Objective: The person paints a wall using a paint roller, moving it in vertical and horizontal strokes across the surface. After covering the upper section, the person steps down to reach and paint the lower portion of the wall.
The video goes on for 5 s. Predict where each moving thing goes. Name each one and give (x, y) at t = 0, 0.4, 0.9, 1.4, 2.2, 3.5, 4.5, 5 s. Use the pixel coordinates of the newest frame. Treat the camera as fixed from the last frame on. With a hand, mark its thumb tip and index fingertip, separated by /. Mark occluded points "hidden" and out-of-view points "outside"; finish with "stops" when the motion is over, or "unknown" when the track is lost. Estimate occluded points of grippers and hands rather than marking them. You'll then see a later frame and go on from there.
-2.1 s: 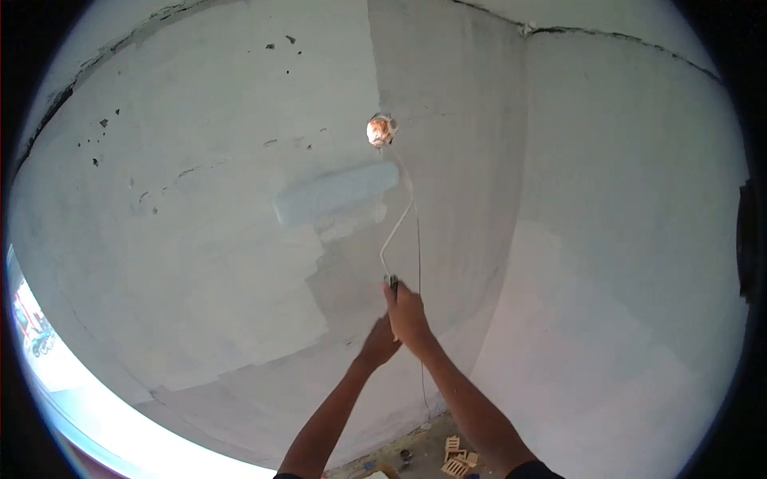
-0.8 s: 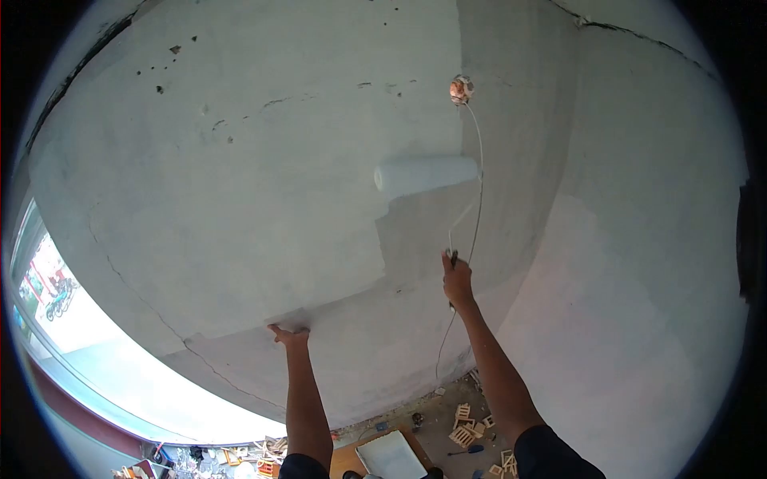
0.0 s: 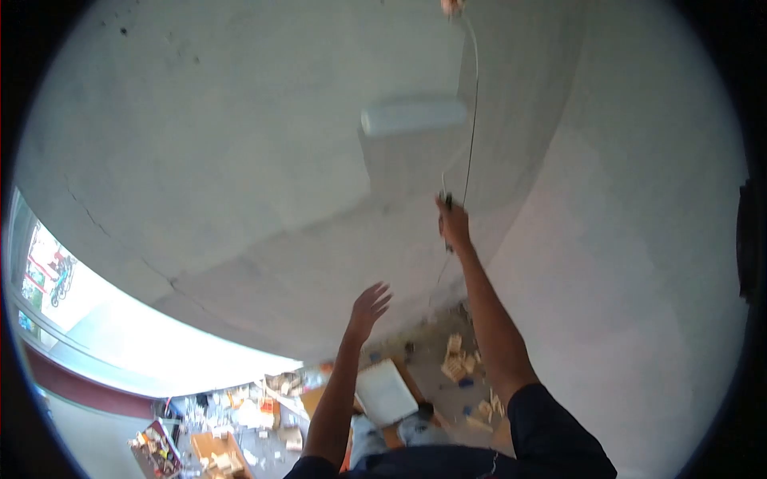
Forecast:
paint roller with black handle: (415, 116) (413, 119) (416, 115) (424, 89) (427, 75) (417, 111) (413, 161) (406, 100)
left hand: (368, 293)/(377, 283) (375, 323)/(385, 315) (448, 280)/(441, 253) (470, 216)/(468, 224) (495, 182)/(496, 186) (489, 214)/(482, 209) (464, 252)/(460, 249) (466, 214)/(464, 211)
right hand: (438, 200)/(441, 212) (446, 209)/(445, 214) (445, 205)/(445, 221) (444, 179)/(451, 189) (470, 152)/(477, 157) (461, 178)/(467, 182) (444, 222)/(449, 226) (440, 177)/(445, 185)

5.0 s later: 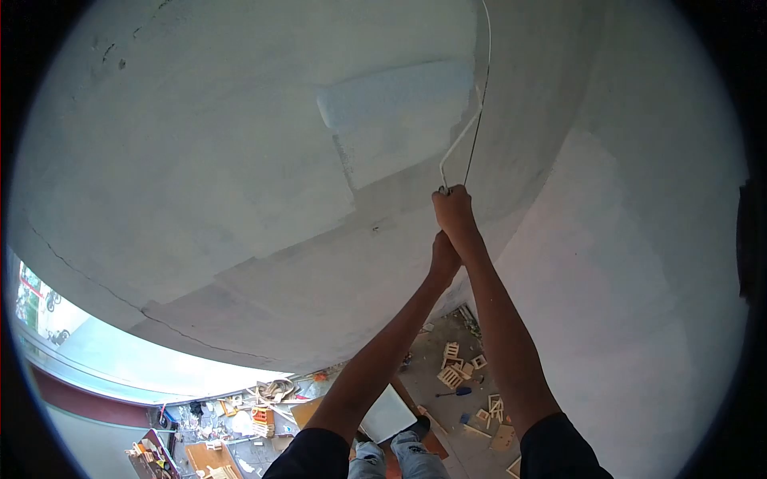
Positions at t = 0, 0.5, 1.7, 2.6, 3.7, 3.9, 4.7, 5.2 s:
paint roller with black handle: (395, 95) (404, 175) (392, 91) (402, 134) (408, 32) (406, 71) (405, 140) (397, 222)
left hand: (470, 239)/(466, 234) (463, 283)/(459, 278) (456, 230)/(451, 229) (464, 262)/(461, 261) (473, 199)/(471, 205) (462, 223)/(459, 227) (440, 271)/(437, 273) (440, 315)/(436, 314)
right hand: (438, 193)/(443, 201) (438, 250)/(442, 256) (429, 190)/(434, 198) (438, 224)/(443, 231) (440, 152)/(447, 160) (435, 180)/(441, 187) (422, 240)/(427, 243) (419, 288)/(425, 294)

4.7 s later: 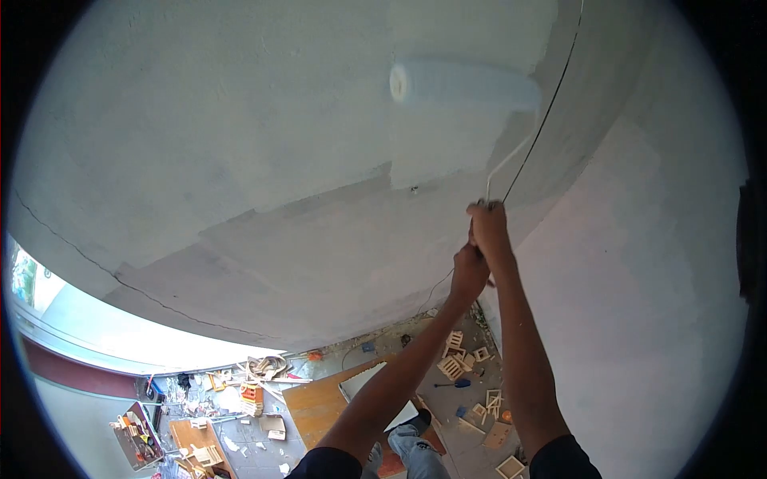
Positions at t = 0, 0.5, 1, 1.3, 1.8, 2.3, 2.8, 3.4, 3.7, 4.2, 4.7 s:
paint roller with black handle: (464, 86) (434, 188) (400, 167) (341, 318) (257, 354) (255, 342) (332, 349) (406, 396) (350, 397) (160, 351) (126, 293)
left hand: (493, 249)/(487, 252) (472, 303)/(467, 302) (449, 323)/(445, 322) (384, 413)/(378, 398) (319, 446)/(318, 437) (338, 444)/(338, 431) (408, 464)/(409, 452) outside/(420, 475) outside/(377, 478) (226, 451)/(227, 442) (177, 390)/(176, 371)
right hand: (471, 209)/(474, 215) (453, 269)/(459, 277) (422, 287)/(430, 300) (355, 389)/(363, 391) (273, 421)/(282, 428) (281, 434)/(295, 436) (352, 463)/(362, 463) (399, 473)/outside (348, 473)/outside (191, 421)/(206, 437) (145, 351)/(154, 371)

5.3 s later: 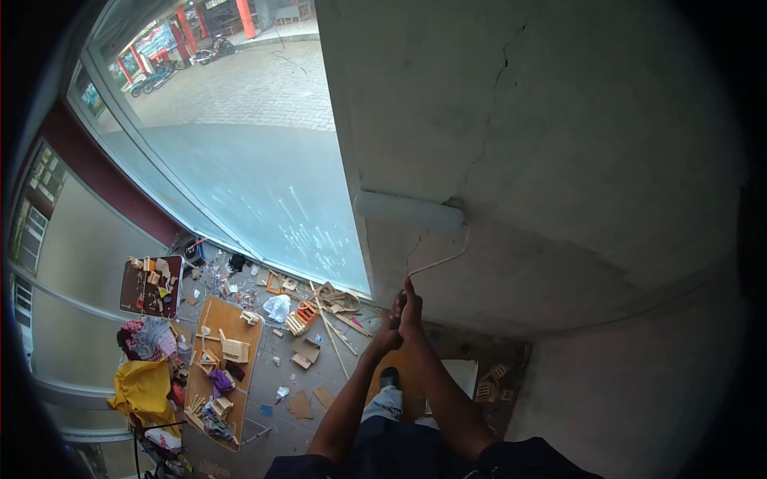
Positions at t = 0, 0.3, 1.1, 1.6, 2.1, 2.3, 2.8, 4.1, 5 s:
paint roller with black handle: (410, 212) (406, 190) (400, 193) (402, 222) (400, 227) (400, 220) (396, 244) (392, 250) (391, 270)
left hand: (409, 326)/(405, 300) (406, 319)/(403, 293) (399, 321)/(397, 324) (390, 336)/(387, 336) (390, 341)/(390, 341) (391, 337)/(388, 339) (391, 339)/(384, 343) (385, 335)/(378, 347) (387, 339)/(383, 342)
right hand: (408, 280)/(403, 303) (405, 265)/(398, 291) (401, 269)/(398, 294) (398, 284)/(390, 310) (397, 285)/(391, 308) (395, 283)/(390, 309) (391, 292)/(386, 314) (388, 295)/(383, 315) (390, 305)/(386, 322)

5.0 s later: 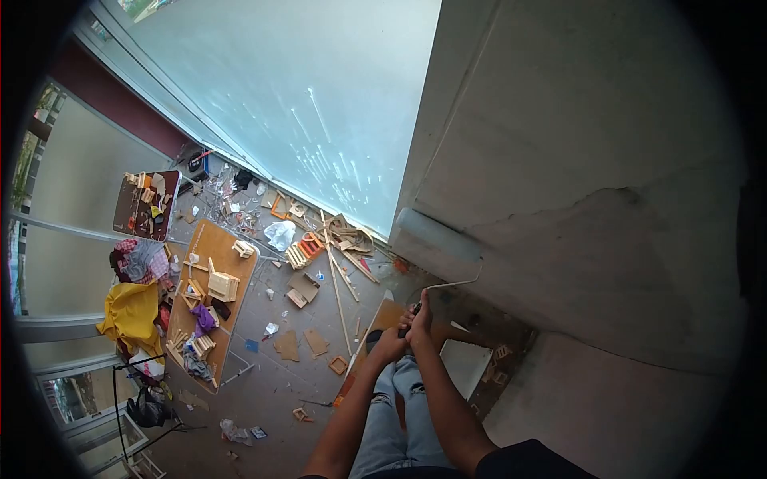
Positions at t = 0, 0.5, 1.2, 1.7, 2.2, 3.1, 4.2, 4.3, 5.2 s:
paint roller with black handle: (439, 238) (453, 229) (446, 232) (441, 232) (464, 217) (431, 234) (422, 242) (424, 244) (610, 290)
left hand: (413, 337)/(405, 334) (420, 347)/(409, 347) (414, 340)/(403, 342) (415, 337)/(404, 337) (430, 361)/(418, 361) (410, 328)/(402, 326) (406, 320)/(397, 324) (410, 329)/(400, 333) (521, 446)/(513, 443)
right hand: (428, 289)/(416, 311) (441, 295)/(427, 321) (436, 292)/(421, 318) (432, 289)/(419, 314) (453, 299)/(437, 330) (425, 281)/(413, 304) (415, 281)/(406, 300) (417, 287)/(409, 306) (572, 389)/(545, 412)

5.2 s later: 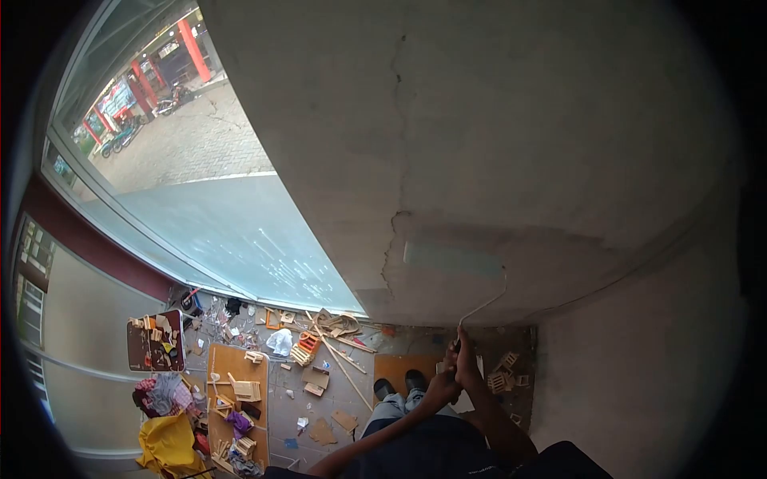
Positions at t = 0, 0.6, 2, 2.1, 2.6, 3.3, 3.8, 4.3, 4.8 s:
paint roller with black handle: (453, 260) (448, 238) (443, 217) (444, 226) (435, 207) (435, 225) (441, 233) (432, 245) (460, 218)
left hand: (461, 382)/(458, 384) (467, 364)/(465, 367) (462, 355)/(458, 356) (465, 359)/(461, 358) (461, 351)/(455, 346) (450, 354)/(448, 358) (447, 357)/(440, 361) (434, 357)/(431, 361) (469, 355)/(465, 361)
right hand: (462, 327)/(456, 350) (463, 309)/(460, 333) (452, 307)/(448, 311) (451, 310)/(450, 317) (446, 303)/(445, 310) (445, 309)/(441, 316) (449, 304)/(442, 317) (439, 310)/(432, 324) (472, 299)/(465, 316)

